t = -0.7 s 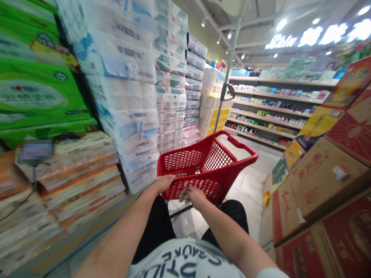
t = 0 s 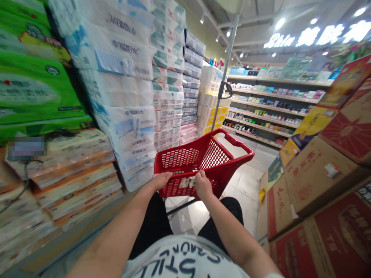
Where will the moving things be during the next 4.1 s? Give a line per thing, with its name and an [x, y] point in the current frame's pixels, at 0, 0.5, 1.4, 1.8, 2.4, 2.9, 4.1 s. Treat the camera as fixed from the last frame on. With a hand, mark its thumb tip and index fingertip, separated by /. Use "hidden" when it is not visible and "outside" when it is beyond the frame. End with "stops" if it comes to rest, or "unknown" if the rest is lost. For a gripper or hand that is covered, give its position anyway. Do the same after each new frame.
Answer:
crumpled whitish cleaning cloth: [190, 181] [190, 182] [205, 184] [213, 186] [217, 186] [209, 176] [217, 171]
right hand: [198, 180]/[195, 179] [188, 182]/[191, 177] [206, 185]/[203, 181] [214, 186]/[212, 181] [217, 182]/[219, 179] [207, 177]/[209, 176] [216, 170]/[217, 168]

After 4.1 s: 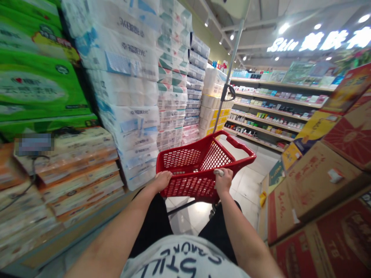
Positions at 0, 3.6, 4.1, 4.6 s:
crumpled whitish cleaning cloth: [219, 172] hidden hidden [218, 184]

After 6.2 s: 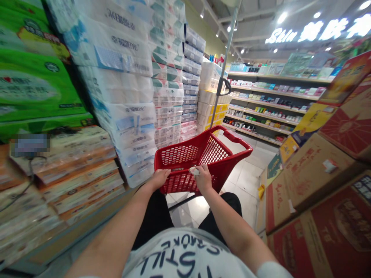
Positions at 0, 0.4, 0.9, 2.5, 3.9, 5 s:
crumpled whitish cleaning cloth: [194, 171] [186, 177] [171, 177] [243, 153] [234, 153] [212, 171]
right hand: [197, 174]/[194, 170] [188, 179]/[184, 176] [175, 182]/[170, 180] [244, 151]/[244, 150] [234, 155]/[233, 149] [196, 172]/[195, 167]

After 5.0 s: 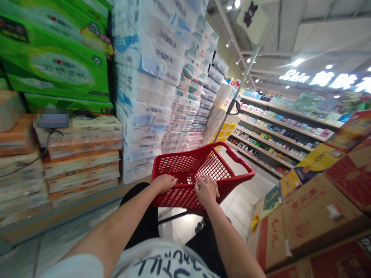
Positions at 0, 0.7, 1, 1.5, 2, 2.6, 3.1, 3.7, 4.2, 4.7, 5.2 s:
crumpled whitish cleaning cloth: [213, 186] [212, 179] [212, 181] [213, 180] [184, 187] [190, 182] [185, 177] hidden hidden [210, 179] [178, 176]
left hand: [177, 179]/[173, 187] [214, 179]/[218, 173] [209, 186]/[216, 180] [215, 183]/[216, 180] [182, 188]/[186, 185] [188, 185]/[191, 182] [189, 176]/[186, 178] [207, 191]/[209, 182] [189, 184]/[188, 176] [219, 195]/[221, 182] [180, 186]/[184, 176]
right hand: [197, 184]/[197, 178] [199, 191]/[193, 186] [235, 174]/[232, 169] [228, 173]/[227, 170] [229, 173]/[228, 171] [229, 174]/[228, 171] [223, 175]/[225, 173] [227, 173]/[227, 172] stops

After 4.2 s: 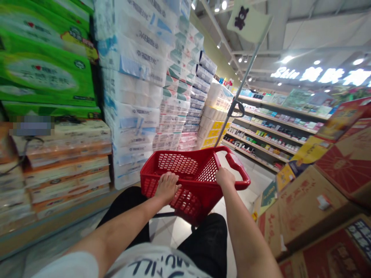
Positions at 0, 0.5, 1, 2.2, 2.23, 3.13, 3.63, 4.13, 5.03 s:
crumpled whitish cleaning cloth: hidden [200, 178] [167, 177] [180, 183] [177, 182] [197, 181] [181, 182] [165, 176] [165, 177]
left hand: [179, 184]/[178, 177] [209, 194]/[211, 181] [169, 188]/[174, 177] [176, 183]/[180, 179] [173, 183]/[178, 178] [195, 189]/[201, 179] [179, 185]/[187, 178] [166, 180]/[172, 174] [167, 182]/[171, 176]

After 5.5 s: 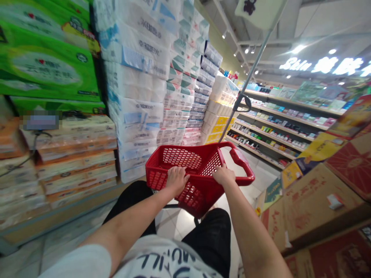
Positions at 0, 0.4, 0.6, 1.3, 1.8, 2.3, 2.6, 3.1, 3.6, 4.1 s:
crumpled whitish cleaning cloth: [177, 172] [183, 172] [185, 171] [192, 181] [162, 175] [173, 173] [174, 174] [175, 177] [162, 170] hidden
left hand: [188, 175]/[185, 169] [203, 182]/[202, 176] [186, 178]/[190, 174] [188, 181]/[195, 176] [159, 174]/[165, 168] [173, 176]/[177, 171] [195, 180]/[201, 175] [174, 177]/[177, 174] [164, 173]/[167, 170] [195, 181]/[198, 179]
right hand: [214, 169]/[216, 169] [207, 177]/[206, 176] [207, 179]/[206, 176] [208, 181]/[207, 179] [205, 179]/[206, 178] [205, 180]/[208, 179] [205, 180]/[207, 179] stops

